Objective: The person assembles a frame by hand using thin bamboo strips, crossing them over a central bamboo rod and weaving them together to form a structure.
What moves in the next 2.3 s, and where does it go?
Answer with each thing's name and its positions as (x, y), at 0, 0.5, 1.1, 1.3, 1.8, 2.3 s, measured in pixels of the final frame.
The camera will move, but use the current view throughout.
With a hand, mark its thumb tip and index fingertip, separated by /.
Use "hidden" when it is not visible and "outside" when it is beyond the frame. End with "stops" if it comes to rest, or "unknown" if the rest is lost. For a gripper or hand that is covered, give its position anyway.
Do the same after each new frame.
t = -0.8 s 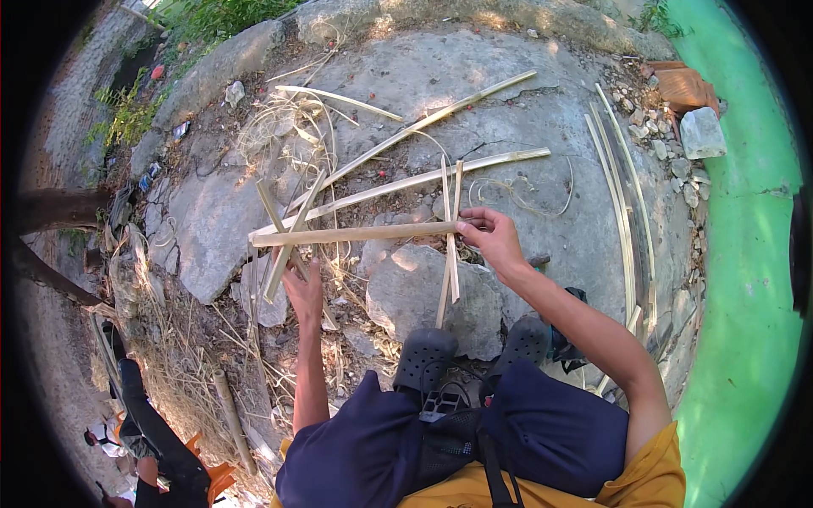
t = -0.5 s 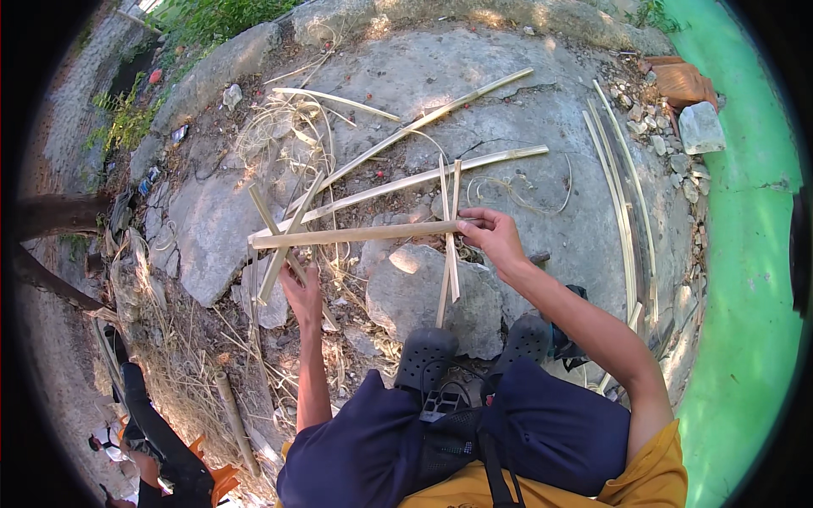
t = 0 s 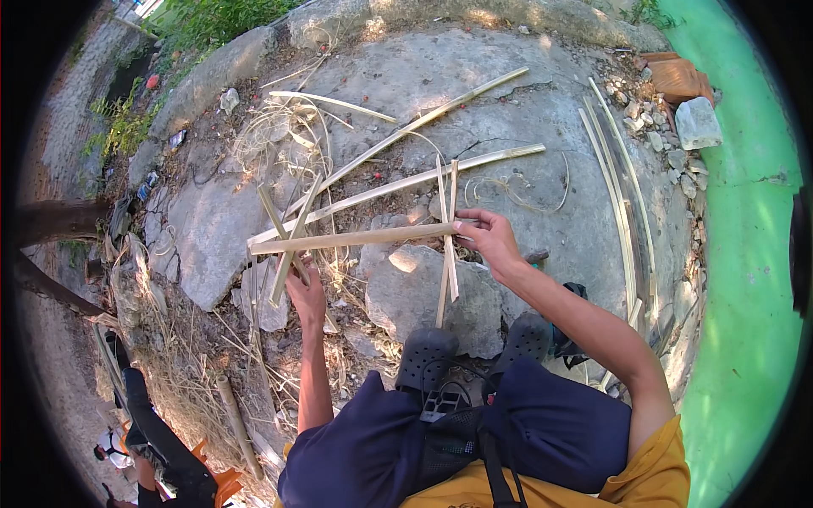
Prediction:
long flat bamboo rod: (356, 237) (348, 237) (351, 241) (355, 236) (339, 266) (336, 261)
crossed pair of bamboo strips: (448, 239) (441, 237) (418, 226) stops
left hand: (310, 262)/(298, 249) (312, 262)/(291, 245) (309, 257)/(294, 241) (311, 258)/(297, 242) (297, 248)/(286, 240) (301, 253)/(297, 252)
right hand: (456, 221)/(457, 213) (449, 220)/(449, 212) (451, 232)/(445, 224) (456, 226)/(447, 219) (433, 297)/(425, 290) (430, 290)/(426, 284)

